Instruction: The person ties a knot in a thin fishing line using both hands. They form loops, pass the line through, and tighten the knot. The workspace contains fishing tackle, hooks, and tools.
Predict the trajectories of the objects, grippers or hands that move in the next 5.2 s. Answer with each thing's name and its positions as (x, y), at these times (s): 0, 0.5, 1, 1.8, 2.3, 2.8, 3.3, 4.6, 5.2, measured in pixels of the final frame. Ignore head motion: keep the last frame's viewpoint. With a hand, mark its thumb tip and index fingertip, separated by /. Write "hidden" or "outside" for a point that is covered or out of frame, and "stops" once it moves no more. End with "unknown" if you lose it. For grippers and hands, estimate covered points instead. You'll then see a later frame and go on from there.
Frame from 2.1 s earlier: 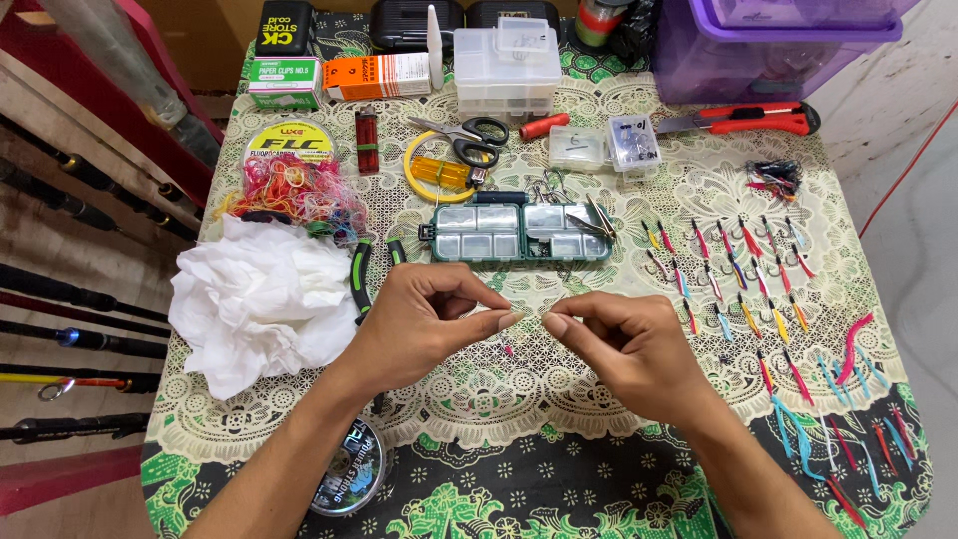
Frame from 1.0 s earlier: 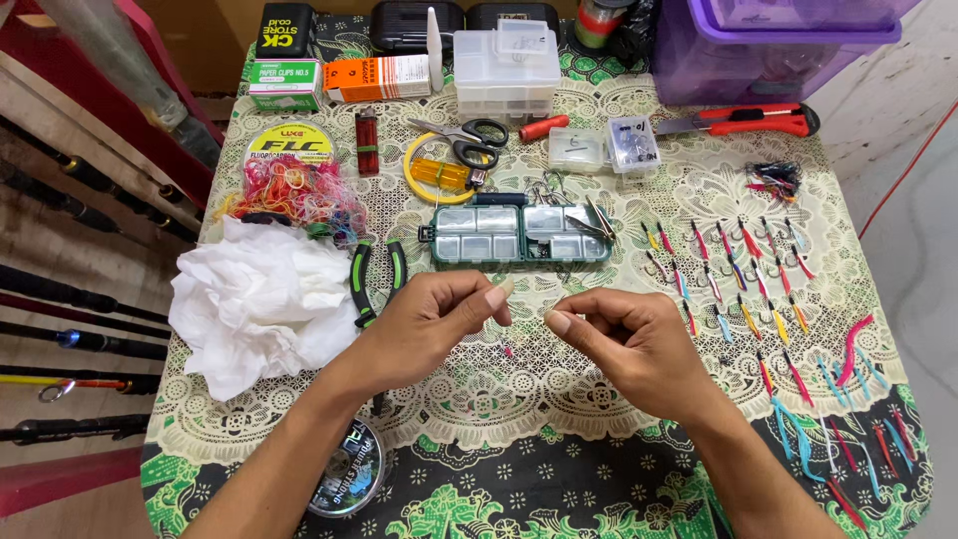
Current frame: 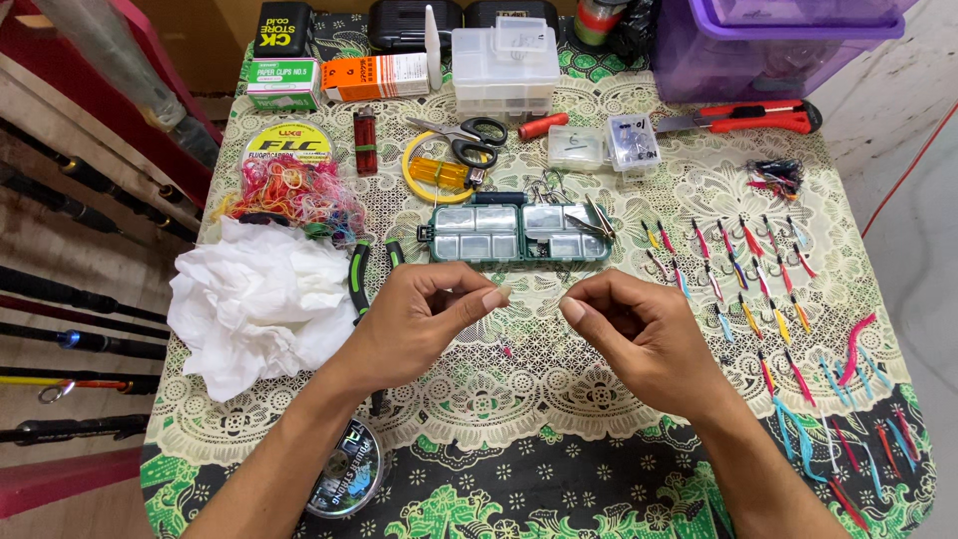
thin clear fishing line: (534, 304) (535, 309) (535, 311) (552, 309) (551, 309) (541, 308) (548, 309) (532, 325) (506, 358)
left hand: (501, 293)/(509, 307) (508, 320)/(514, 311) (511, 320)/(517, 310) (536, 325)/(536, 321) (541, 312)/(547, 299) (533, 301)/(535, 292) (537, 312)/(539, 302) (534, 383)/(537, 365) (505, 414)/(511, 403)
right hand: (570, 310)/(559, 307) (561, 311)/(551, 312) (555, 321)/(544, 315) (562, 314)/(553, 310) (549, 322)/(538, 318) (553, 316)/(541, 313) (558, 320)/(543, 309) (547, 315)/(574, 255) (508, 339)/(501, 340)

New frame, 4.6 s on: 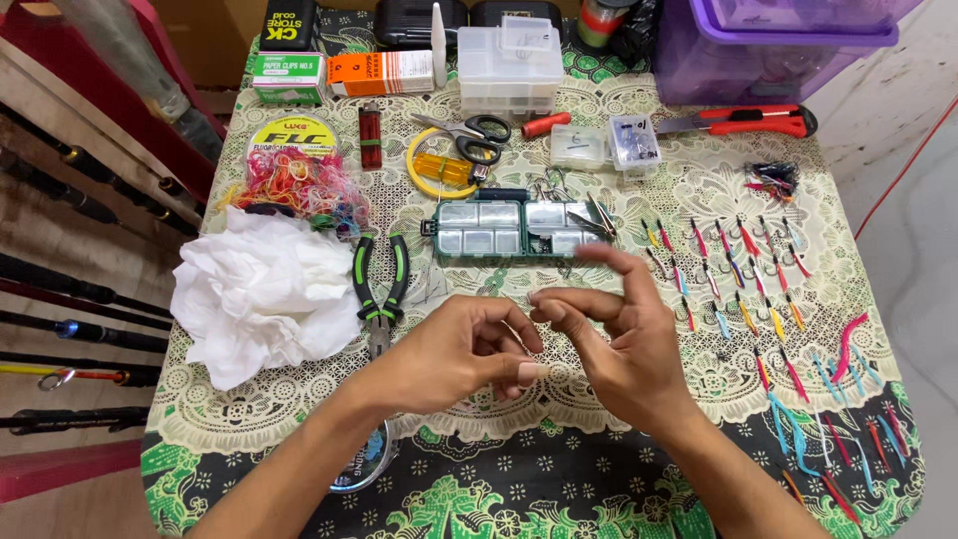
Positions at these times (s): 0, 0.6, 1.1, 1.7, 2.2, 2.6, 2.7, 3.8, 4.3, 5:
thin clear fishing line: (534, 317) (509, 348) (523, 322) (530, 318) (526, 317) (530, 318) (531, 316) (522, 309) (527, 305) (525, 301)
left hand: (536, 374)/(539, 357) (508, 403)/(513, 393) (511, 337)/(513, 330) (518, 336)/(520, 326) (517, 334)/(520, 323) (519, 335)/(521, 326) (518, 335)/(520, 327) (517, 309)/(519, 309) stops
right hand: (550, 307)/(576, 249) (512, 329)/(504, 330) (537, 304)/(531, 299) (542, 298)/(538, 296) (540, 291)/(535, 293) (540, 290)/(535, 293) (538, 293)/(534, 293) (535, 299)/(519, 260) (529, 298)/(530, 286) (537, 301)/(525, 293)

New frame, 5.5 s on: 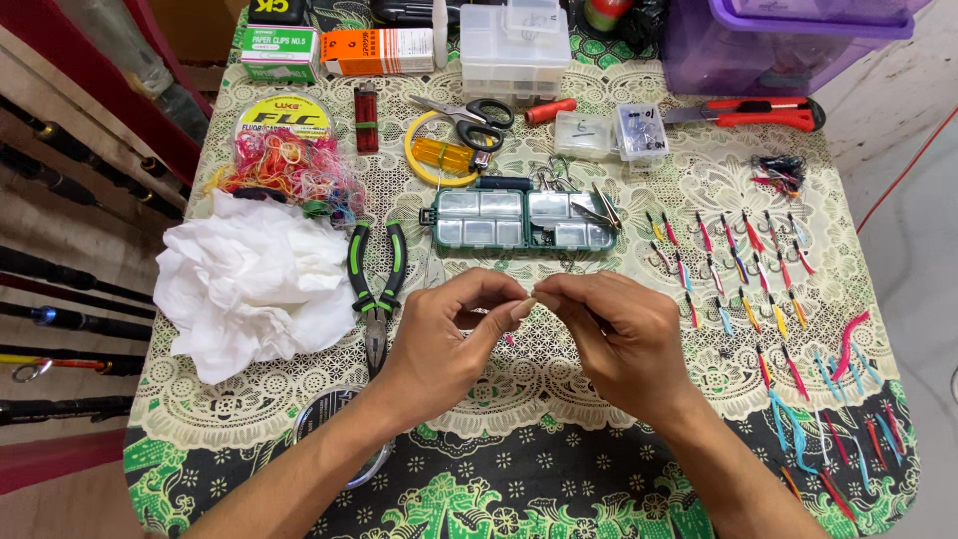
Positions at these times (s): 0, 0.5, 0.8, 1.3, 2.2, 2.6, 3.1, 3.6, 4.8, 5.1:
thin clear fishing line: (533, 298) (536, 299) (534, 300) (528, 305) (532, 307) (532, 308) (531, 316) (530, 317) (534, 303) (535, 305)
left hand: (525, 305)/(529, 302) (528, 315)/(533, 307) (519, 310)/(527, 304) (522, 319)/(527, 313) (528, 324)/(532, 295) (524, 321)/(536, 304) (521, 330)/(534, 319) (522, 333)/(530, 327) (531, 335)/(549, 278) (529, 327)/(539, 291)
right hand: (545, 292)/(533, 289) (550, 296)/(535, 294) (549, 296)/(530, 296) (550, 304)/(529, 303) (548, 307)/(528, 303) (550, 312)/(534, 308) (549, 314)/(533, 311) (545, 319)/(530, 313) (541, 318)/(536, 302) (547, 314)/(538, 302)

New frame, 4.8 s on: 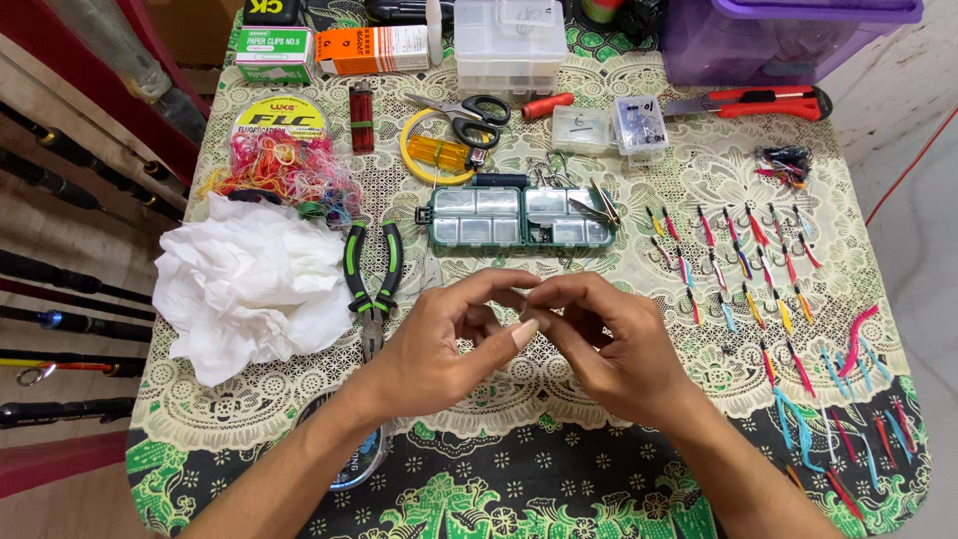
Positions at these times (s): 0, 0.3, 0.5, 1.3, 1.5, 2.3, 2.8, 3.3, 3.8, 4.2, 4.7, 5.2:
left hand: (524, 335)/(543, 277) (522, 327)/(534, 290) (519, 328)/(527, 320) (516, 326)/(528, 326) (518, 326)/(530, 326) (518, 326)/(524, 324) (520, 331)/(526, 329) (520, 326)/(526, 334) (516, 328)/(520, 334) stops

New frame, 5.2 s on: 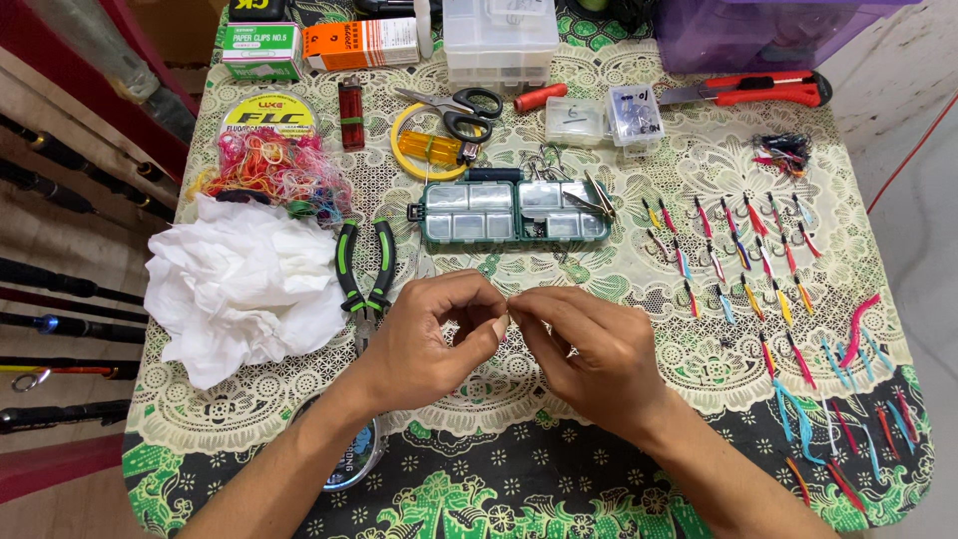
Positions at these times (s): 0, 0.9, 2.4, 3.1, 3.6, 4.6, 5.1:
thin clear fishing line: (507, 310) (518, 298) stops
left hand: (511, 322)/(508, 328) (510, 311)/(524, 289) (508, 309)/(534, 294) (512, 323)/(533, 309) (506, 317)/(522, 306) (505, 315)/(522, 304) (512, 311)/(524, 294)
right hand: (524, 307)/(505, 306) (532, 306)/(523, 297) (536, 299)/(523, 304) (536, 296)/(526, 296) (540, 301)/(525, 299) (533, 303)/(522, 309) (532, 304)/(522, 307)

